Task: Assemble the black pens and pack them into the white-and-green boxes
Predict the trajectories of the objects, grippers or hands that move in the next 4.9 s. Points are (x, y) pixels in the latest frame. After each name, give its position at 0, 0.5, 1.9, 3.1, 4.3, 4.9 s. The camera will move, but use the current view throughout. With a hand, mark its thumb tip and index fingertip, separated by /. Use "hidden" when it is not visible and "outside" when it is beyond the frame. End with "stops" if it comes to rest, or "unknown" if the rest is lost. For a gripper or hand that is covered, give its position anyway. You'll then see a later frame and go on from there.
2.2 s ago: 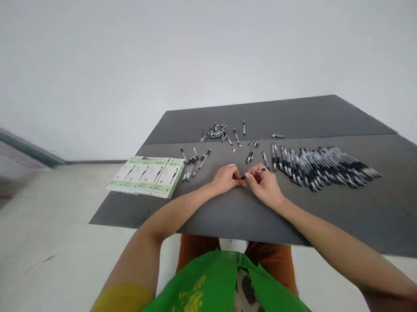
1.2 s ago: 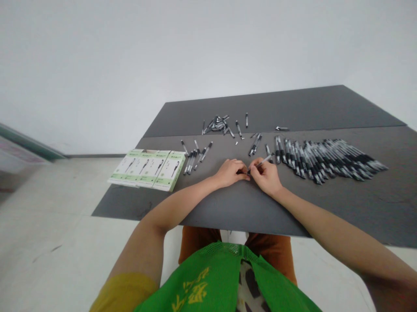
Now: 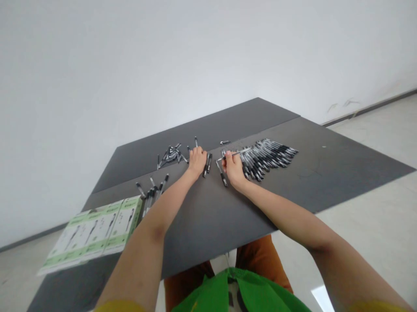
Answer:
black gel pen: (235, 153) (222, 162) (220, 173) hidden hidden hidden
black gel pen: (207, 166) (207, 166) (207, 166) (214, 161) (217, 163) (217, 163)
left hand: (204, 155)/(206, 156) (201, 168)/(203, 168) (202, 176)/(203, 171) (231, 171)/(216, 163) (189, 167)/(187, 164) (194, 168)/(190, 167)
right hand: (228, 149)/(226, 159) (222, 152)/(219, 161) (212, 166)/(222, 175) (223, 156)/(227, 161) (220, 160)/(225, 164) (223, 160)/(227, 163)

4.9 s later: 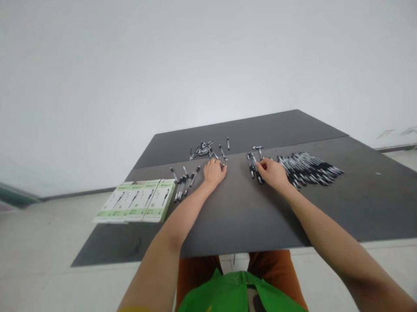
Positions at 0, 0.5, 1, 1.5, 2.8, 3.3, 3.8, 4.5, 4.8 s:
clear pen barrel with black grip: (223, 153) (223, 153) (223, 153) (226, 156) hidden (240, 179) (238, 181) (236, 184) (233, 187)
thin pen refill: hidden hidden hidden hidden hidden (229, 182) (230, 162) (215, 179) (215, 180)
left hand: (225, 167)/(220, 165) (217, 177)/(218, 176) (216, 176)/(217, 174) (215, 172)/(215, 170) (197, 158)/(196, 154) (217, 181)/(222, 183) (234, 179)/(224, 164) (212, 176)/(216, 177) (211, 177)/(215, 177)
right hand: (257, 165)/(259, 169) (238, 157)/(242, 162) (220, 152)/(227, 153) (222, 149)/(227, 152) unknown

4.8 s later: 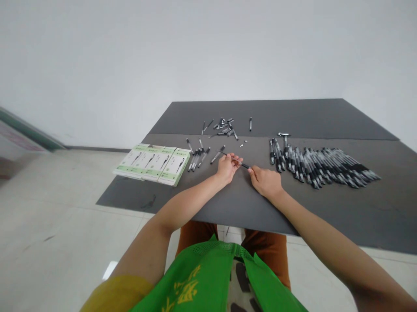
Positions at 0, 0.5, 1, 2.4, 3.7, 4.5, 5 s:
clear pen barrel with black grip: (250, 169) (254, 170) (254, 170) hidden (285, 159) (264, 168) (265, 170)
left hand: (229, 155)/(233, 155) (233, 154)/(236, 155) (236, 152)/(237, 154) (234, 148)/(237, 149) (219, 128)/(218, 127) (245, 150)/(242, 152) (243, 160)/(242, 160)

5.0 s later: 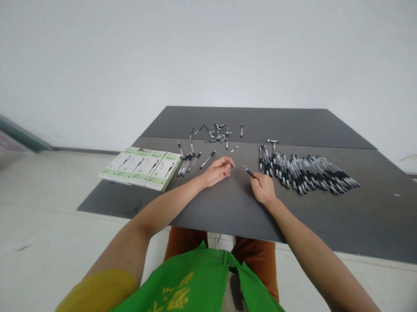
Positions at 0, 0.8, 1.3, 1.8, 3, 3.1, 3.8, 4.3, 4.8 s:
clear pen barrel with black grip: (253, 176) (259, 169) (253, 175) stops
small silver pen tip: (232, 151) (235, 160) (238, 166) (239, 171) (239, 171) (238, 172) (240, 172) stops
left hand: (231, 165)/(231, 165) (235, 152)/(235, 151) (236, 167)/(237, 167) (237, 172)/(238, 172) (242, 174)/(241, 169) (242, 173)/(242, 165) (240, 172)/(241, 172) (237, 164)/(235, 157) (220, 154)/(226, 150)
right hand: (252, 178)/(251, 185) (257, 172)/(255, 177) (254, 175)/(255, 181) (251, 177)/(254, 183) stops

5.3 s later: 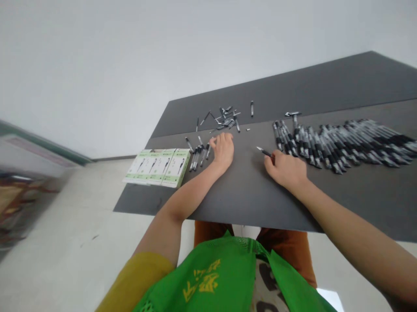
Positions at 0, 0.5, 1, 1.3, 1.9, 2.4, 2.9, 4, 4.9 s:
clear pen barrel with black grip: (270, 155) (268, 162) (270, 161) (270, 163) (267, 165) (275, 153) hidden hidden hidden
small silver pen tip: (259, 148) (256, 157) hidden hidden hidden hidden hidden hidden hidden
clear pen cap with black clip: hidden (250, 153) (255, 156) (258, 158) (257, 161) (261, 163) hidden hidden hidden
left hand: (227, 142)/(232, 141) (246, 145)/(249, 145) (252, 147)/(251, 148) (256, 157)/(252, 157) (259, 160)/(253, 160) (260, 164)/(258, 160) (248, 161)/(257, 142) (234, 148)/(241, 149) (235, 149)/(243, 148)
right hand: (267, 158)/(273, 162) (270, 163)/(272, 167) (272, 163)/(274, 167) (272, 164)/(275, 169) (267, 169)/(271, 173) (283, 131)/(286, 143) (250, 131)/(261, 130) (250, 131)/(251, 129) (234, 122)/(248, 120)

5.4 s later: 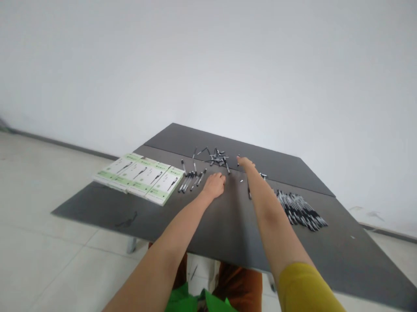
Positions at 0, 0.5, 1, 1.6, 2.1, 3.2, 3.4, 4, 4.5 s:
clear pen barrel with black grip: (238, 160) (237, 167) (235, 176) (246, 195) (250, 201) (254, 193) (252, 193) hidden hidden
left hand: (222, 183)/(225, 183) (222, 183)/(223, 181) (228, 178)/(227, 173) (235, 190)/(236, 190) (231, 190)/(233, 192) (218, 164)/(216, 162) (220, 168)/(217, 165) (219, 166)/(213, 165) (221, 169)/(218, 166)

